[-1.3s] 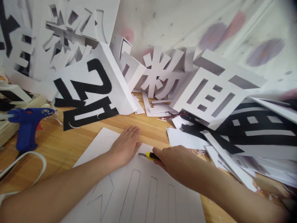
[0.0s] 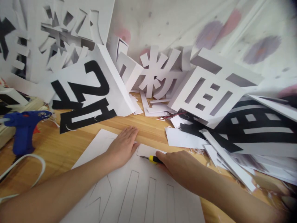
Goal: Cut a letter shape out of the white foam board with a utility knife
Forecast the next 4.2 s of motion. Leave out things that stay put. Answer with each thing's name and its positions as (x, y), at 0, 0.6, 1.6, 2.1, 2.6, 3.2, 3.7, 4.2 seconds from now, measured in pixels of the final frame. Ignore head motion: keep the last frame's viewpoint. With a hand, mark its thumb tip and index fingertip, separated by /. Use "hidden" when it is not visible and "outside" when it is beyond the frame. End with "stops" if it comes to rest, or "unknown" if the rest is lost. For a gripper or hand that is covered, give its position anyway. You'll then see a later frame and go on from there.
yellow and black utility knife: (155, 159) (158, 161) (164, 163) (167, 164) (170, 165) (175, 167) (178, 169) (183, 170)
right hand: (164, 162)/(167, 166) (165, 163)/(170, 167) (171, 165)/(177, 169) (173, 166)/(179, 170) (177, 168)/(183, 172) (180, 171)/(188, 174) (184, 172)/(191, 176) (188, 173)/(196, 177)

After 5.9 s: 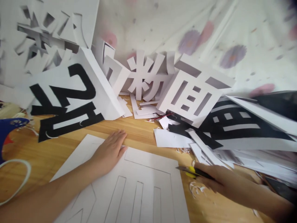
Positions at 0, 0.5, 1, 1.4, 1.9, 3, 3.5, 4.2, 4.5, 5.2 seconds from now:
yellow and black utility knife: (197, 172) (141, 160) (141, 161) (140, 161) (140, 160) (145, 162) (158, 167) (174, 171) (181, 174) (195, 177)
right hand: (196, 176)/(199, 181) (146, 163)/(150, 166) (144, 164)/(149, 167) (144, 164)/(149, 167) (143, 164)/(147, 166) (152, 164)/(157, 167) (163, 169)/(171, 173) (181, 174)/(186, 177) (188, 174)/(190, 177) (196, 181)/(196, 183)

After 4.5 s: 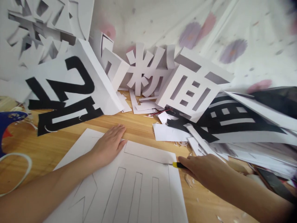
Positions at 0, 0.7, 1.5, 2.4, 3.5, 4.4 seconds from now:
yellow and black utility knife: (179, 165) (192, 168) (185, 163) (198, 199) (178, 189) (175, 165)
white foam board with traced outlines: (121, 183) (121, 183) (116, 185) (121, 173) (127, 169) (127, 169)
left hand: (126, 140)/(126, 129) (126, 139)/(125, 128) (95, 145)/(87, 129) (132, 116)/(137, 103) (100, 83)/(111, 76) (127, 135)/(126, 124)
right hand: (185, 165)/(188, 168) (193, 172)/(193, 173) (175, 158)/(175, 155) (183, 195)/(185, 195) (167, 190)/(163, 182) (173, 168)/(172, 168)

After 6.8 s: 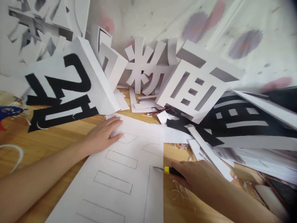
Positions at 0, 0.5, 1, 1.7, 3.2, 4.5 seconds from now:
yellow and black utility knife: (172, 171) (176, 173) (180, 175) (190, 174) (167, 168) (176, 173)
right hand: (173, 174)/(178, 176) (177, 176)/(180, 176) (179, 176)/(184, 178) (187, 175)/(188, 177) (169, 169)/(176, 175) (179, 177)/(181, 179)

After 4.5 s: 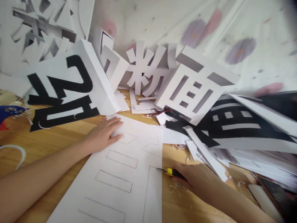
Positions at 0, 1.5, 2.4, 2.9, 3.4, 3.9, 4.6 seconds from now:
yellow and black utility knife: (174, 173) (185, 173) (169, 170) (168, 169) (172, 171) (182, 176) (181, 161)
right hand: (177, 176)/(179, 178) (180, 175)/(185, 179) (168, 173)/(173, 176) (171, 172)/(173, 174) (172, 173)/(178, 175) (180, 177)/(185, 180) (179, 162)/(183, 158)

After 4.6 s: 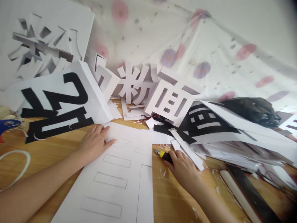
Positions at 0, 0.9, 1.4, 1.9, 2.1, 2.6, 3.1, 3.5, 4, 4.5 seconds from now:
yellow and black utility knife: (168, 157) (174, 173) stops
white foam board with traced outlines: (116, 170) (102, 167) (98, 163) (98, 159) (98, 156) (101, 154) stops
white 3D foam character 面: (172, 98) (172, 98) (172, 98) (172, 98) (172, 98) (170, 130) (166, 102) stops
left hand: (115, 139)/(110, 128) (101, 126)/(94, 118) (95, 120)/(83, 111) (91, 118)/(79, 109) (87, 116)/(75, 109) (86, 117)/(76, 110) (87, 119)/(78, 111) (87, 118)/(78, 111) (88, 119)/(79, 111) (85, 117)/(79, 112)
right hand: (166, 159)/(169, 155) (142, 155)/(148, 142) (132, 174)/(131, 147) (135, 166)/(140, 144) (134, 169)/(136, 148) (153, 149)/(162, 142) (170, 92)/(176, 88) (163, 106)/(170, 99) (168, 109)/(173, 102) (148, 122)/(153, 114)

